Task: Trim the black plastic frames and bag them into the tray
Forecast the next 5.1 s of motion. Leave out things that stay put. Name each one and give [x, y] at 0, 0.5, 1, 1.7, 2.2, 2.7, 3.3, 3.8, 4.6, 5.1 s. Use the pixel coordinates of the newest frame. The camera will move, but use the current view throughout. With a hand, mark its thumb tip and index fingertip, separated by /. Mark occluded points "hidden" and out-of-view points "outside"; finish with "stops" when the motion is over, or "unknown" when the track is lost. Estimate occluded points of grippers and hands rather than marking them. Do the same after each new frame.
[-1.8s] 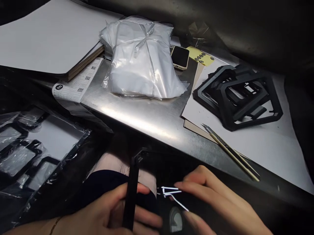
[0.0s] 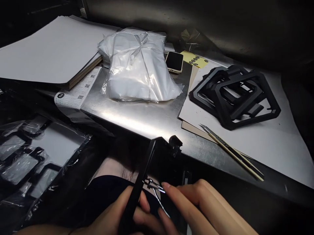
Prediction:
black plastic frame: [159, 183] [159, 182] [158, 183] [160, 183] [148, 176] [138, 170] [151, 193] [146, 207] [144, 210] [144, 210]
small metal nippers: hidden hidden [170, 183] [161, 183] [226, 129] [220, 132] stops
cream-handled craft knife: [233, 152] [233, 152] [233, 152] [233, 152] [233, 152] [227, 148] [166, 191] [153, 198] stops
left hand: outside/[153, 214] outside/[156, 215] [140, 226]/[143, 217] outside/[145, 228] unknown

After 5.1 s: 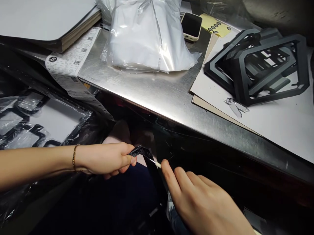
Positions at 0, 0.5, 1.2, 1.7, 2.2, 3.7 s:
black plastic frame: [148, 176] [149, 170] [143, 153] [141, 153] [142, 152] [138, 152]
cream-handled craft knife: [160, 166] [218, 110] [230, 121] stops
left hand: [142, 156]/[130, 165] [141, 154]/[131, 162] [138, 154]/[126, 162] [135, 152]/[129, 159] [138, 154]/[128, 160] [133, 154]/[128, 159]
right hand: [188, 186]/[164, 163] [223, 115]/[221, 105] [146, 148]/[144, 151] [143, 155]/[143, 160] [143, 150]/[142, 150] [138, 149]/[138, 149]

